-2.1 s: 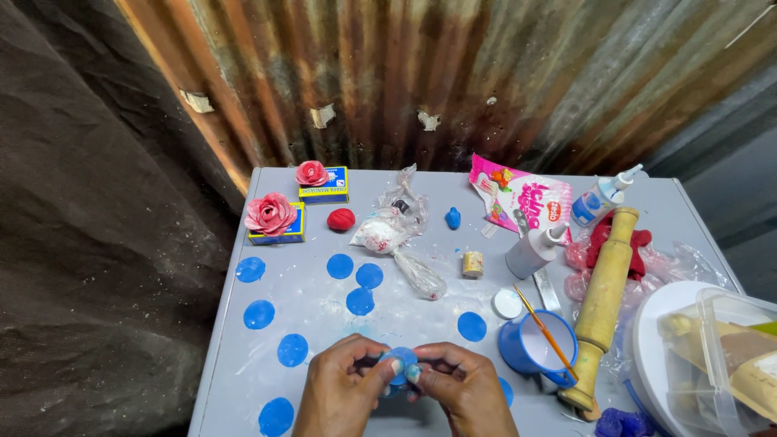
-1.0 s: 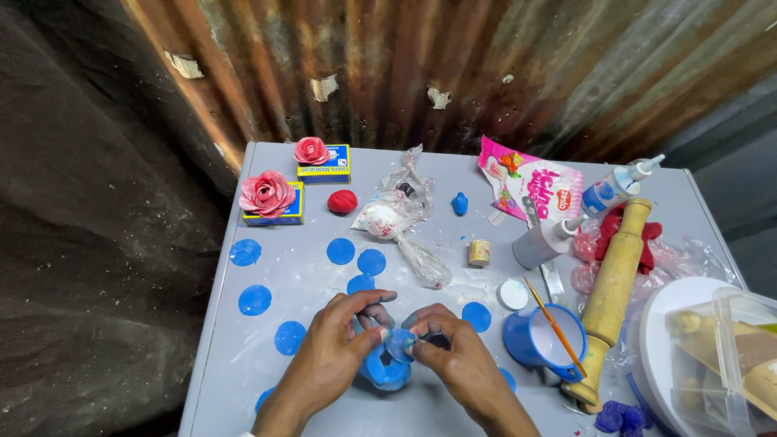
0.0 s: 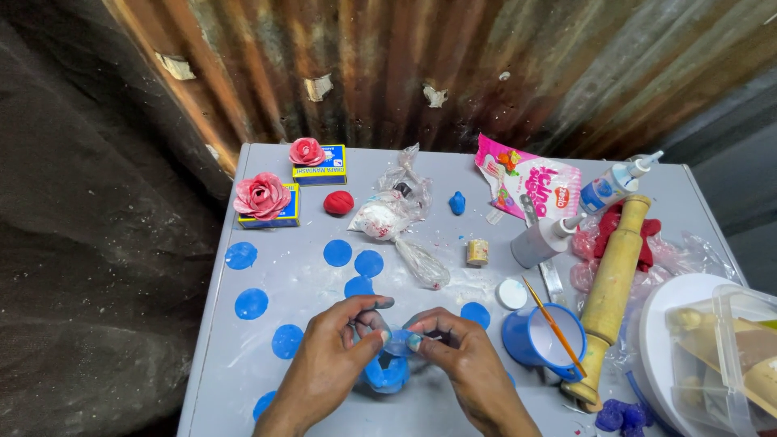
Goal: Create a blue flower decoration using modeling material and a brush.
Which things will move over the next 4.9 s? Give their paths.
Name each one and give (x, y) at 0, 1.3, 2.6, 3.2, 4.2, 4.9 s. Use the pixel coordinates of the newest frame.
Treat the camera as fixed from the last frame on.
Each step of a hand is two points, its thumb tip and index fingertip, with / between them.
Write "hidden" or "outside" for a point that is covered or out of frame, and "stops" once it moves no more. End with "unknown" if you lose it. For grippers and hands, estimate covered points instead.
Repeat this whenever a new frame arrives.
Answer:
left hand: (380, 334)/(392, 303) (380, 334)/(389, 318) (373, 336)/(383, 322) (379, 345)/(389, 338) stops

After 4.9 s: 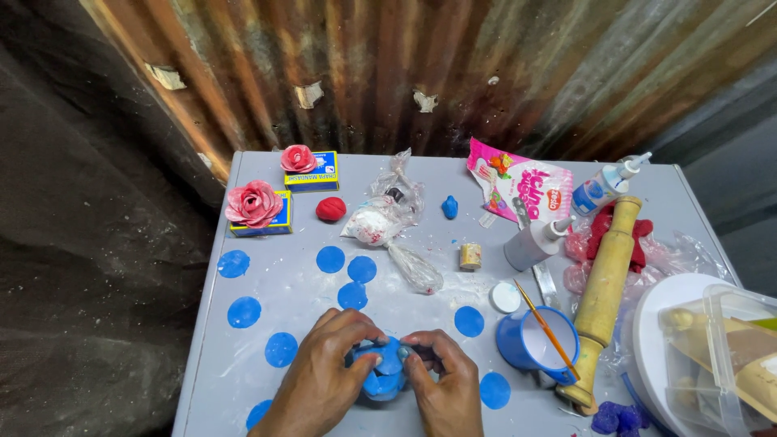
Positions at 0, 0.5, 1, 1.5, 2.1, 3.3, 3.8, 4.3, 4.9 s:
right hand: (408, 352)/(402, 344) (410, 348)/(403, 340) (396, 371)/(402, 358) (398, 360)/(402, 353) (400, 360)/(396, 346) (410, 353)/(403, 342) (412, 360)/(404, 319) (404, 333)/(394, 323) (400, 345)/(390, 332)

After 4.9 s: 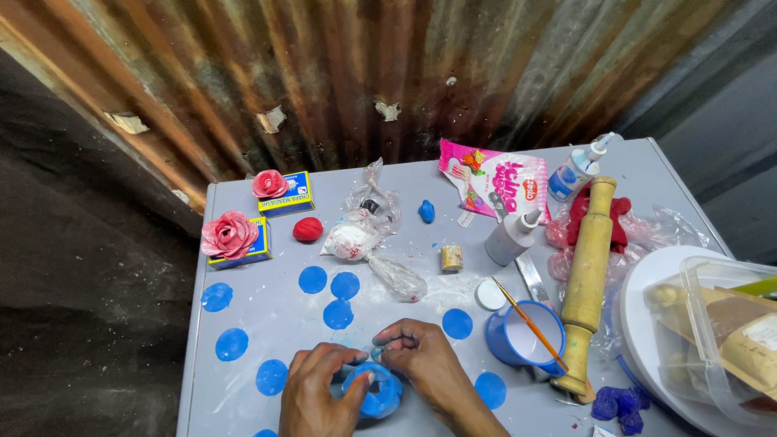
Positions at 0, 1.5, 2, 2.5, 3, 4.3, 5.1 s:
blue modeling-paste flower: (375, 390) (369, 381) (358, 366) (358, 361) (356, 362) (365, 370) (364, 371)
orange paintbrush: (531, 324) (531, 324) (531, 324) (527, 308) (540, 322) (400, 358) (415, 356)
left hand: (368, 373)/(361, 356) (340, 413)/(315, 340) (350, 398)/(310, 329) (355, 390)/(338, 345) (356, 387)/(337, 344) (365, 384)/(343, 362) (365, 382)/(341, 362)
right hand: (382, 355)/(373, 344) (427, 385)/(412, 362) (423, 374)/(409, 347) (538, 326)/(537, 310) (561, 340)/(551, 321) (418, 361)/(412, 350) (440, 360)/(433, 348)

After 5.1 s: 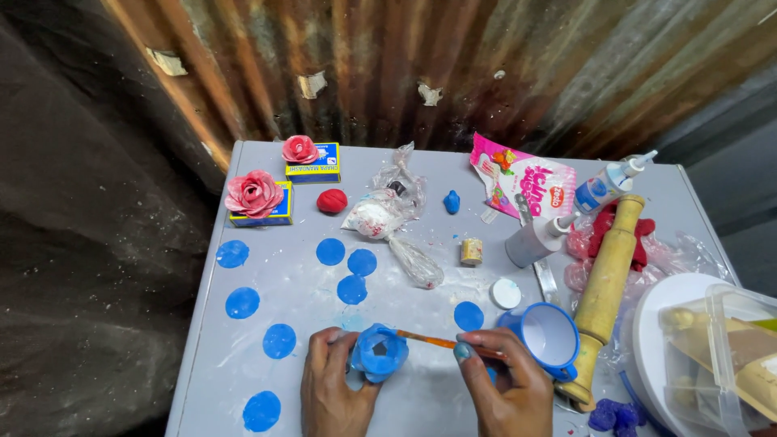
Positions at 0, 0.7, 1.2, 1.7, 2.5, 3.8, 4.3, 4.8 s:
orange paintbrush: (442, 344) (445, 325) (449, 324) (451, 326) (452, 349) (447, 357) (440, 354) (440, 354)
right hand: (468, 352)/(461, 339) (471, 322)/(467, 316) (476, 318)/(473, 313) (481, 328)/(476, 319) (475, 352)/(473, 344) (467, 365)/(463, 355) (455, 370)/(442, 357) (457, 368)/(444, 355)

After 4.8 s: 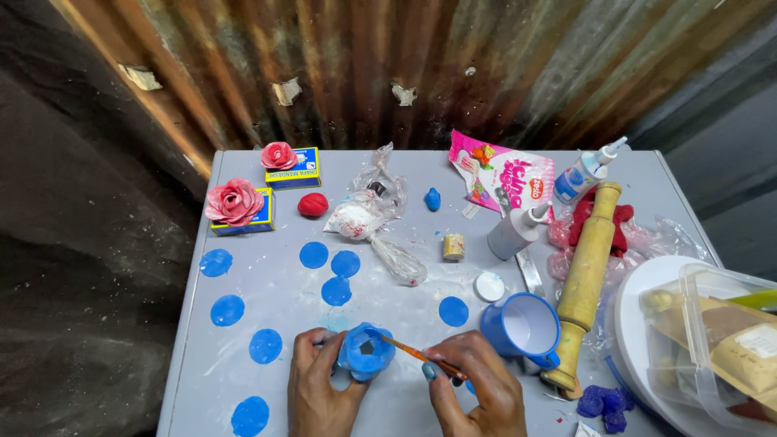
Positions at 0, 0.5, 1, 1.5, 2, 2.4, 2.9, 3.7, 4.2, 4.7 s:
blue modeling-paste flower: (365, 351) (358, 354) (353, 354) (360, 382) stops
orange paintbrush: (419, 354) (389, 355) (406, 352) (536, 320) (534, 328) (528, 329) (527, 330) (531, 366) stops
blue paste petal disc: (265, 346) (265, 346) (265, 346) (265, 346) (265, 346) (265, 346) (271, 351) (275, 361) (282, 368) (377, 373)
left hand: (374, 361)/(351, 338) (368, 366)/(352, 339) (363, 368)/(351, 337) (311, 365)/(313, 338) (281, 355)/(253, 325) (281, 356)/(248, 322) (282, 359)/(261, 327) (284, 366)/(279, 342) (303, 373)/(294, 367) (393, 377)/(386, 356)
right hand: (436, 368)/(424, 356) (411, 363)/(402, 351) (437, 356)/(431, 345) (558, 343)/(560, 332) (544, 338)/(559, 328) (540, 339)/(555, 327) (540, 337)/(555, 325) (520, 365)/(529, 348) (422, 405)/(428, 376) (396, 392)/(394, 368)

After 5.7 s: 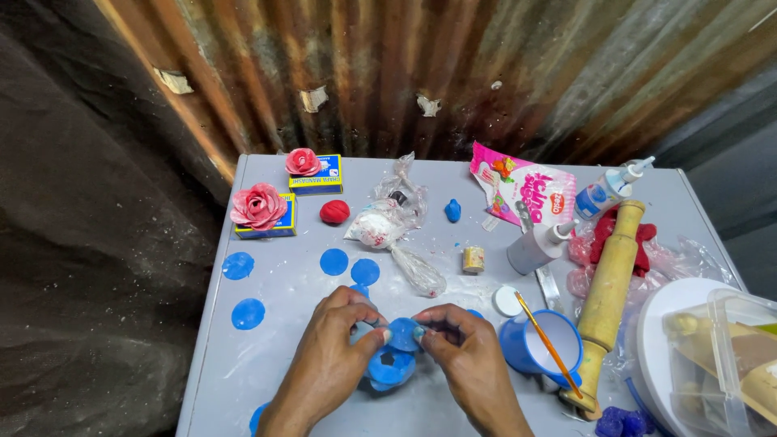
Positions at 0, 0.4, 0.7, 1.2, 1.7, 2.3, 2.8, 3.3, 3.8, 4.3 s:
left hand: (385, 330)/(385, 327) (384, 341)/(380, 334) (382, 345)/(382, 326) (384, 353)/(396, 337) (386, 347)/(396, 339) stops
right hand: (422, 334)/(412, 324) (421, 347)/(410, 333) (419, 346)/(409, 330) (418, 349)/(410, 330) (419, 348)/(412, 327) (413, 353)/(407, 339) (411, 364)/(409, 348) (407, 362)/(413, 351) (407, 355)/(412, 346) (411, 362)/(414, 347)

